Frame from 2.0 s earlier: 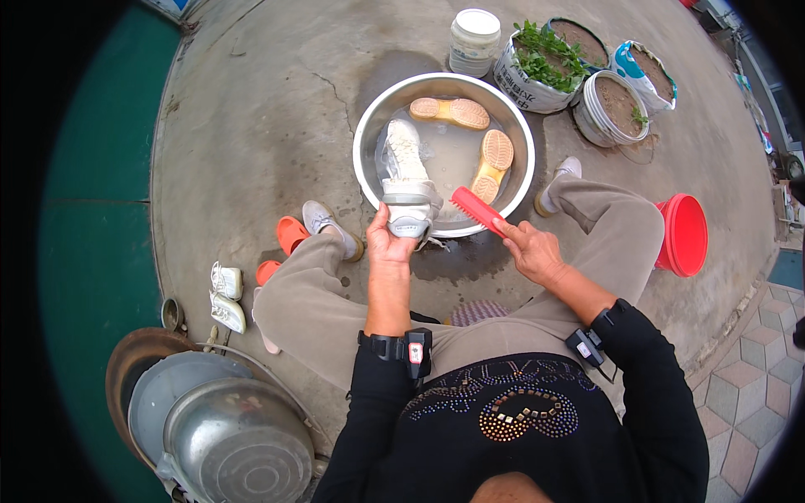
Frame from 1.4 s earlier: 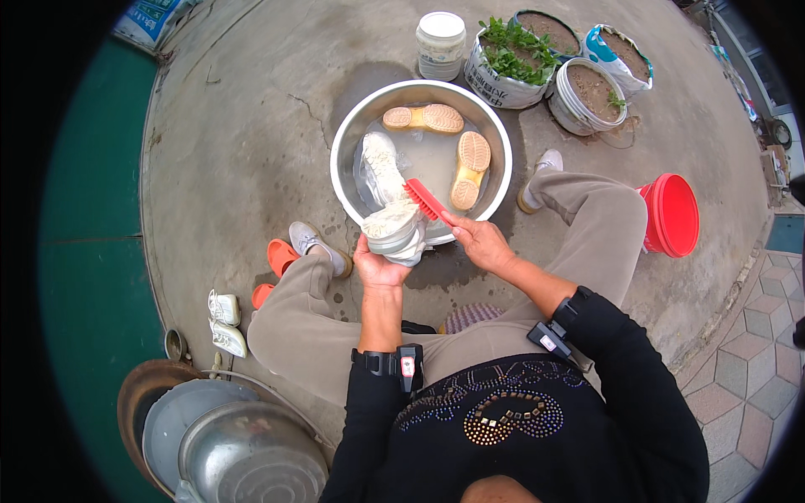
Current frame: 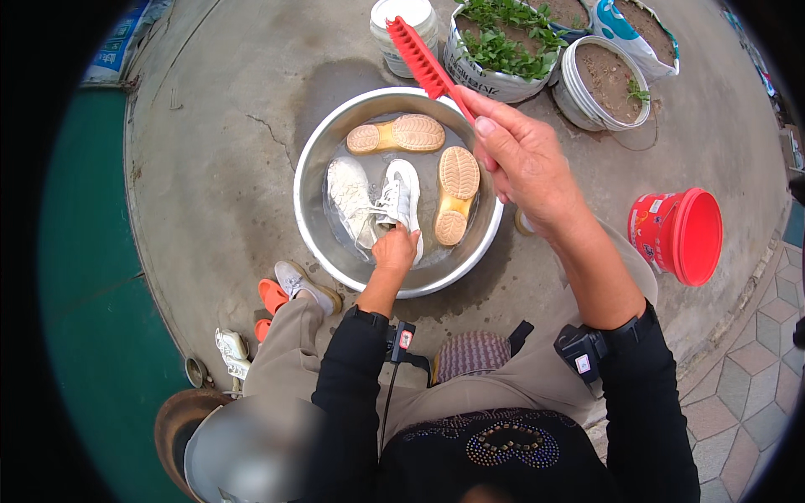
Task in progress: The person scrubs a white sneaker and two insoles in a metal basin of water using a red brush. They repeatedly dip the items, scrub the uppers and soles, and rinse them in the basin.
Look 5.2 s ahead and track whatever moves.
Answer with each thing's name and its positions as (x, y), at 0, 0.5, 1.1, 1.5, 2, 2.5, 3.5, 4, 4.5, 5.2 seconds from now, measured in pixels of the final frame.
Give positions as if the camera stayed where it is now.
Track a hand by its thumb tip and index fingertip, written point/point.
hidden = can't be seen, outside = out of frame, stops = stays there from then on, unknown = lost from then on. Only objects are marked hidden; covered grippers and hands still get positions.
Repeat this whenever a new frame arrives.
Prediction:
red scrub brush: (436, 80) (435, 89) (442, 77) (466, 72) (426, 156) (384, 281) (399, 229) (425, 236) (377, 276) (384, 261)
white sneaker: (400, 201) (398, 192) (399, 223) stops
tan plastic sandal: (455, 195) (455, 195) (455, 195) (452, 189) (403, 223) (374, 276) (377, 285) (371, 275) stops
left hand: (417, 236)/(399, 230) (411, 248)/(409, 221) (447, 230)/(430, 208) (459, 232)/(436, 197) (377, 244)/(398, 222) (370, 303)/(365, 266) (349, 307)/(380, 283) (338, 295)/(371, 274) (346, 299)/(363, 273) (355, 299)/(364, 268)
right hand: (474, 124)/(456, 98) (484, 123)/(460, 98) (486, 115)/(462, 88) (513, 113)/(484, 85) (462, 192)/(447, 170) (429, 295)/(411, 273) (430, 257)/(424, 234) (450, 272)/(443, 245) (400, 308)/(390, 285) (403, 284)/(401, 267)

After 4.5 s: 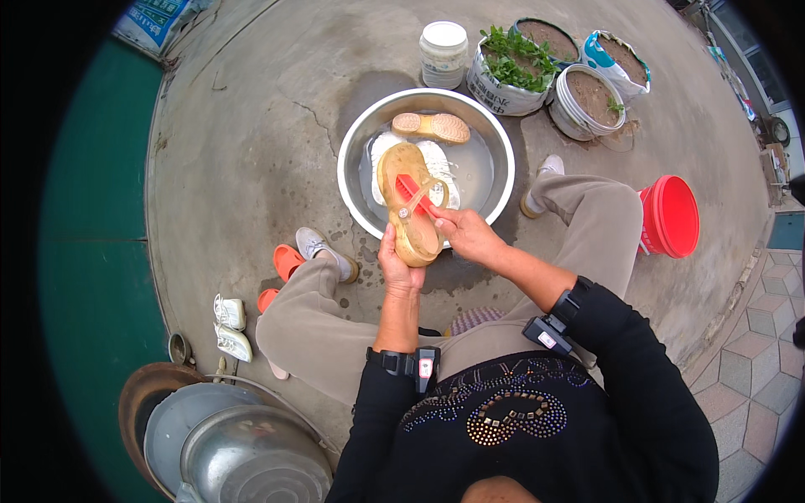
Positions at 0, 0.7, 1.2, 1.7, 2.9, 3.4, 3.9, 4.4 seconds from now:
red scrub brush: (420, 200) (421, 199) (421, 236) (432, 204) (454, 203) (457, 156) (461, 133) (444, 161)
tan plastic sandal: (409, 204) (418, 201) (396, 203) (384, 218) (365, 228) (385, 229) (379, 208) (403, 205)
left hand: (386, 224)/(403, 207) (395, 224)/(403, 206) (372, 225)/(390, 208) (370, 226)/(391, 211) (391, 214)/(409, 189) (406, 209)/(429, 187) (393, 229)/(426, 201) (384, 226)/(425, 205)
right hand: (437, 227)/(427, 213) (437, 217)/(433, 211) (443, 254)/(431, 245) (452, 237)/(443, 216) (481, 233)/(467, 214) (483, 192)/(471, 172) (482, 165)/(474, 144) (471, 198)/(460, 174)

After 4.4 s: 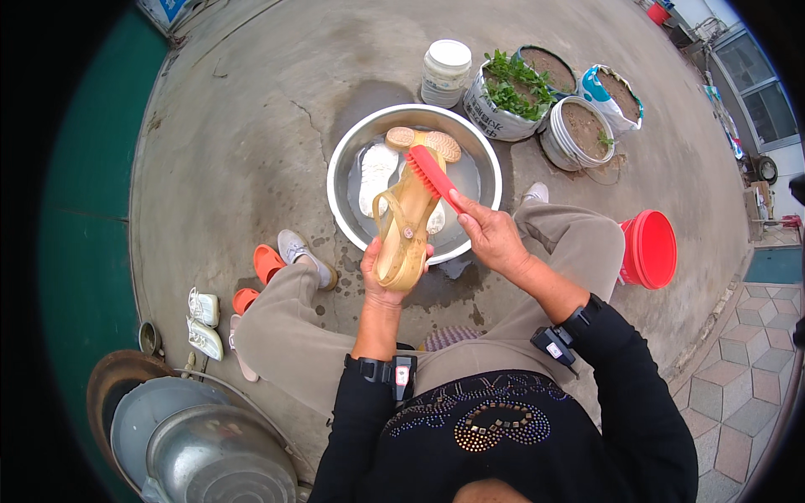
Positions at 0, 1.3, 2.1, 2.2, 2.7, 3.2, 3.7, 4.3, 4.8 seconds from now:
red scrub brush: (438, 180) (445, 180) (430, 222) (438, 213) (438, 215) (452, 224) (413, 230) (413, 226) (412, 253)
tan plastic sandal: (407, 223) (424, 223) (425, 242) (425, 244) (422, 238) (411, 229) (403, 227) (401, 229) (384, 221)
left hand: (372, 238)/(414, 221) (426, 252)/(407, 215) (439, 262)/(413, 222) (438, 262)/(412, 224) (426, 256)/(409, 227) (394, 232)/(395, 221) (389, 233)/(384, 219) (387, 233)/(384, 222) (363, 232)/(371, 220)
right hand: (460, 219)/(452, 194) (469, 206)/(465, 191) (459, 235)/(454, 220) (461, 236)/(457, 220) (462, 242)/(457, 228) (482, 258)/(470, 239) (430, 261)/(421, 246) (430, 253)/(423, 238) (440, 269)/(427, 261)

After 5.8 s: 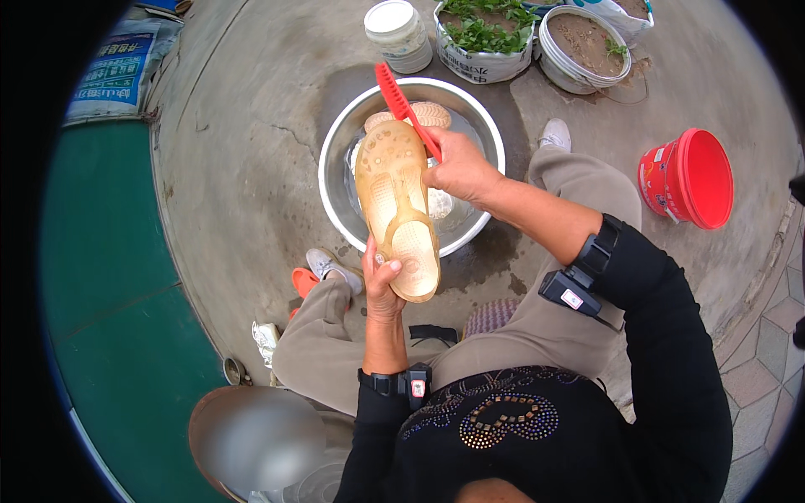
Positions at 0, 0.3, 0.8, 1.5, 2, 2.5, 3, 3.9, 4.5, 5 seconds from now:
red scrub brush: (400, 108) (411, 100) (438, 42) (507, 21) (483, 32) (429, 55) (417, 63) (481, 54) (443, 54) (416, 179)
tan plastic sandal: (396, 207) (406, 200) (426, 201) (456, 162) (449, 170) (451, 201) (451, 195) (452, 181) stops
tan plastic sandal: (415, 117) (415, 117) (415, 117) (415, 117) (415, 117) (415, 117) (415, 117) (431, 142) (401, 144) (400, 188)
left hand: (400, 263)/(395, 217) (414, 253)/(402, 210) (424, 220)/(412, 204) (476, 199)/(455, 166) (463, 205)/(444, 179) (456, 210)/(449, 198) (457, 196)/(443, 184) (415, 158)/(414, 128) (391, 170)/(381, 145) (410, 221)/(372, 209)
right hand: (424, 170)/(405, 139) (414, 167)/(413, 133) (440, 96)/(441, 82) (512, 48)/(499, 50) (490, 56)/(480, 57) (446, 93)/(441, 82) (435, 102)/(429, 88) (481, 78)/(477, 81) (454, 89)/(449, 85) (446, 200)/(433, 181)

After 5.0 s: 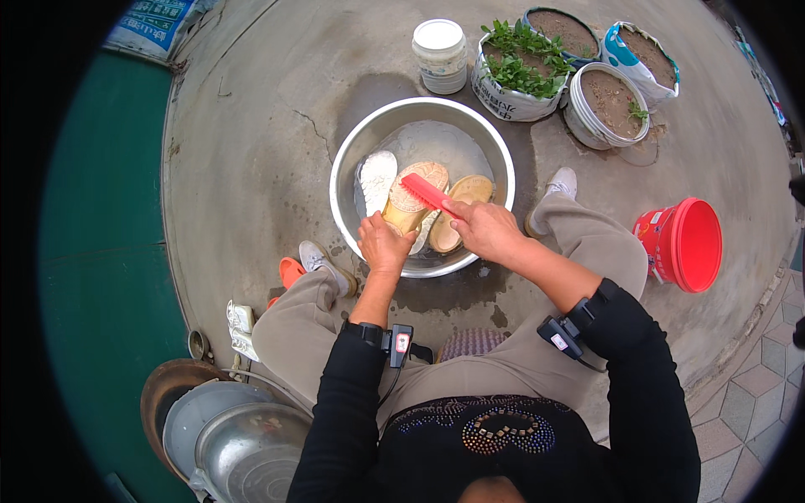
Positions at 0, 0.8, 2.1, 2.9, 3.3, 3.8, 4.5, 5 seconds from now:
red scrub brush: (433, 196) (446, 235) (459, 242) (423, 266) (450, 247) (452, 245) (461, 185) (460, 160)
tan plastic sandal: (411, 201) (410, 278) (408, 279) (393, 283) (397, 280) (411, 272) (400, 202) (389, 126)
left hand: (413, 235)/(379, 215) (430, 297)/(405, 265) (434, 296)/(404, 262) (392, 263)/(405, 262) (392, 263)/(401, 264) (435, 279)/(413, 251) (400, 241)/(379, 220) (425, 201)/(405, 174)
right hand: (456, 223)/(447, 202) (451, 258)/(450, 250) (460, 264)/(461, 255) (440, 287)/(438, 275) (459, 269)/(457, 257) (459, 265)/(460, 256) (462, 207)/(464, 197) (462, 183)/(466, 164)

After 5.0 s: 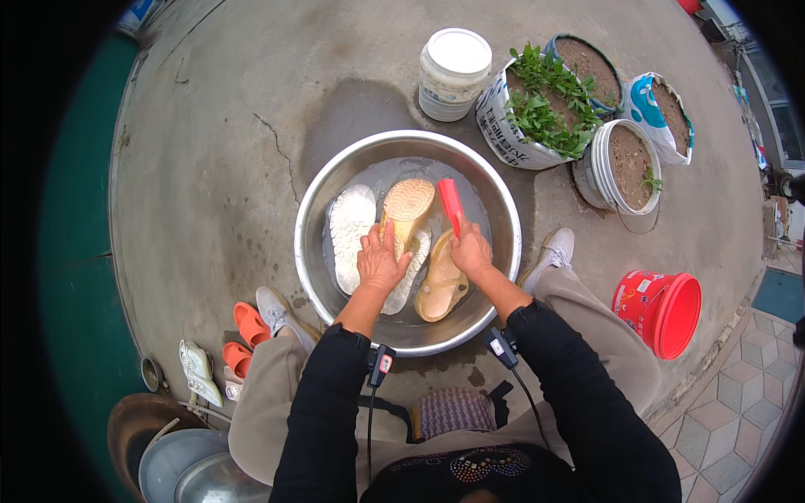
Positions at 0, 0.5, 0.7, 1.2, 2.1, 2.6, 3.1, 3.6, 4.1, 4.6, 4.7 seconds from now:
red scrub brush: (453, 210) (447, 218) (449, 224) (430, 297) (407, 336) (419, 331) (463, 354) (424, 324) (409, 336) (426, 313) (430, 321)
tan plastic sandal: (402, 219) (404, 218) (396, 214) (396, 314) (413, 333) (412, 328) (404, 322) (416, 346) (390, 342) stops
left hand: (407, 257)/(386, 222) (411, 258)/(386, 226) (401, 242)/(379, 223) (373, 320)/(398, 314) (398, 342)/(421, 333) (398, 336)/(411, 328) (383, 333)/(400, 323) (412, 366)/(407, 339) (381, 358)/(382, 346) (373, 357)/(374, 353) (371, 355)/(373, 352)
right hand: (453, 240)/(460, 215) (449, 248)/(454, 222) (454, 248)/(455, 231) (439, 326)/(439, 304) (416, 360)/(421, 348) (426, 349)/(434, 337) (499, 377)/(486, 359) (443, 346)/(436, 334) (428, 352)/(427, 345) (433, 338)/(434, 330) (437, 343)/(437, 336)

